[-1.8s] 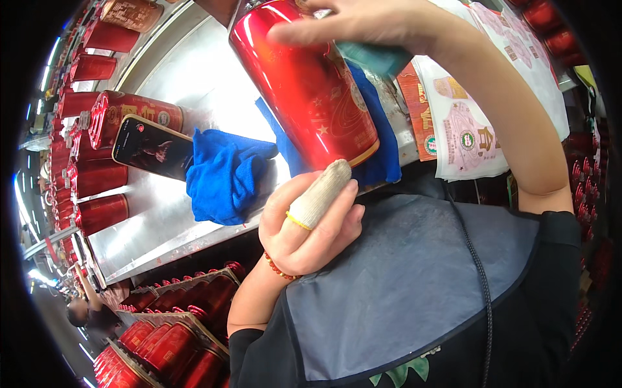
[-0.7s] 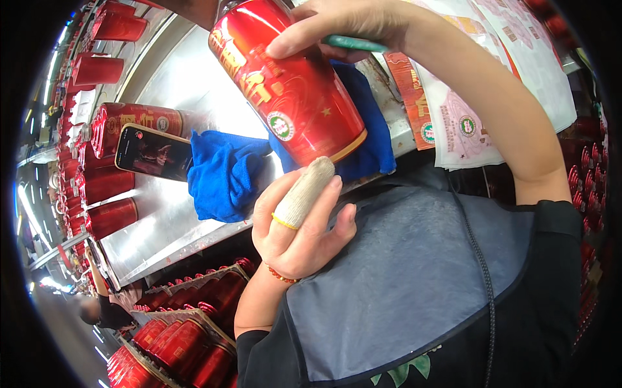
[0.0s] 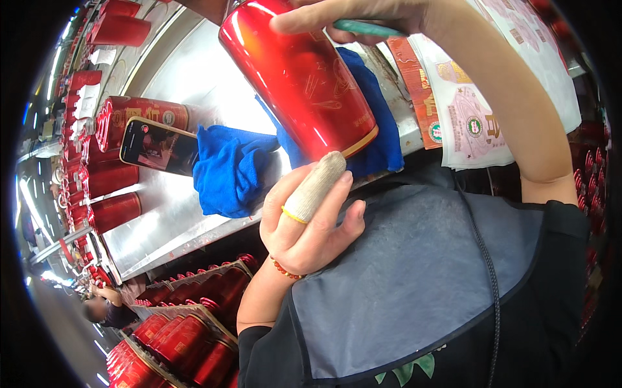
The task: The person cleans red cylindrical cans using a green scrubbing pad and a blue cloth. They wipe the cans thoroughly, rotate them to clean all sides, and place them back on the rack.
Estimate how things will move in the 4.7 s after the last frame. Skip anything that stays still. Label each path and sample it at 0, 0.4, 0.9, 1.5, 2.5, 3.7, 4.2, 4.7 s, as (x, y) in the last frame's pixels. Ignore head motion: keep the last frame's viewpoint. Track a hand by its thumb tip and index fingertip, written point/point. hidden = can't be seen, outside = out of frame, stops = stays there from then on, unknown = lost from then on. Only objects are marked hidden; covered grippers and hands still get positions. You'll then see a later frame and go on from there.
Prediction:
green scraper pad: (369, 29) (367, 50) (368, 93) (365, 94) (359, 37) (357, 63) stops
left hand: (349, 196)/(347, 174) (340, 192)/(340, 172) (329, 161)/(253, 111) (339, 166)/(256, 116) (338, 190)/(341, 173) (335, 154)/(254, 104) (342, 154)/(256, 98) (331, 185)/(280, 139)
right hand: (276, 63)/(269, 45) (263, 87)/(265, 25) (263, 95)/(282, 26) (256, 106)/(283, 44) (259, 46)/(255, 47) (257, 79)/(258, 28) (269, 73)/(262, 37) (244, 57)/(267, 40)

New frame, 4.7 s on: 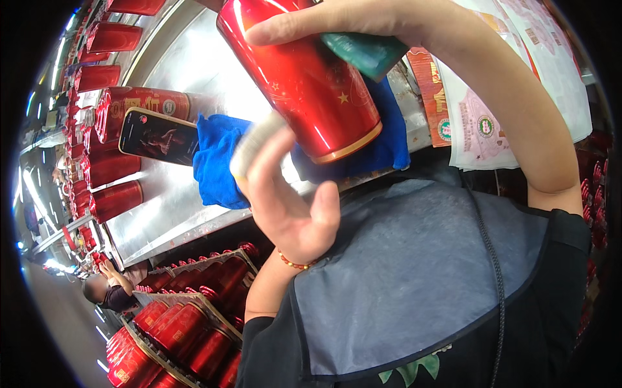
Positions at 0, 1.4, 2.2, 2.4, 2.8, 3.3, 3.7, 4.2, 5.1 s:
red bottle with gold decals: (300, 78) (298, 78) (300, 74) (298, 72) (297, 72) (302, 66) (291, 66) (306, 68) (283, 78)
green scraper pad: (366, 53) (362, 44) (369, 29) (368, 20) (370, 32) (379, 18) (366, 40) (409, 40) (327, 36)
left hand: (334, 181)/(281, 130) (344, 188)/(347, 170) (348, 189)/(346, 168) (348, 187)/(346, 168) (347, 189)/(344, 170) (352, 188)/(350, 167) (377, 148)/(397, 128) (332, 161)/(296, 133) (334, 132)/(263, 68)
right hand: (236, 44)/(270, 25) (238, 59)/(261, 32) (263, 48)/(270, 33) (270, 48)/(287, 36) (241, 88)/(289, 36) (275, 67)/(267, 28) (270, 29)/(297, 23) (305, 22)/(314, 23) outside/(305, 18)

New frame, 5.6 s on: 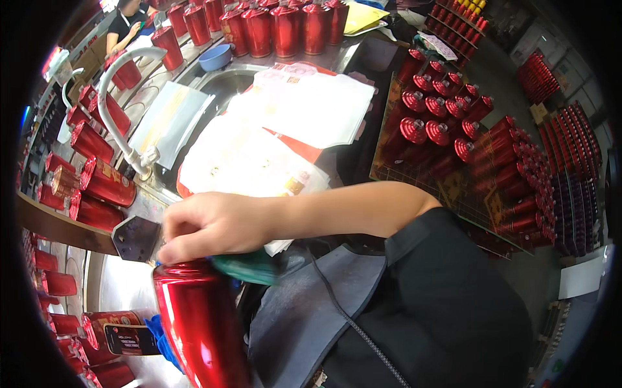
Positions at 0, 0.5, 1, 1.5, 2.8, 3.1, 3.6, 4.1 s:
red bottle with gold decals: (202, 325) (502, 108) (473, 161) hidden hidden hidden hidden hidden
green scraper pad: (245, 267) (523, 124) (481, 161) (461, 155) (112, 96) (103, 81) (81, 30) (198, 190)
plain red bottle: hidden hidden hidden hidden hidden hidden (64, 100) (185, 274)
left hand: (220, 370)/(190, 308) (267, 321)/(243, 264) (230, 314)/(218, 272) (230, 318)/(223, 278) (194, 341)/(185, 329) (191, 344)/(184, 333) (160, 303)/(122, 279) (171, 260)/(144, 256)
right hand: (167, 256)/(183, 247) (521, 90)/(529, 98) (483, 139)/(493, 144) (454, 132)/(462, 134) (85, 111)/(87, 94) (105, 104)/(108, 93) unknown

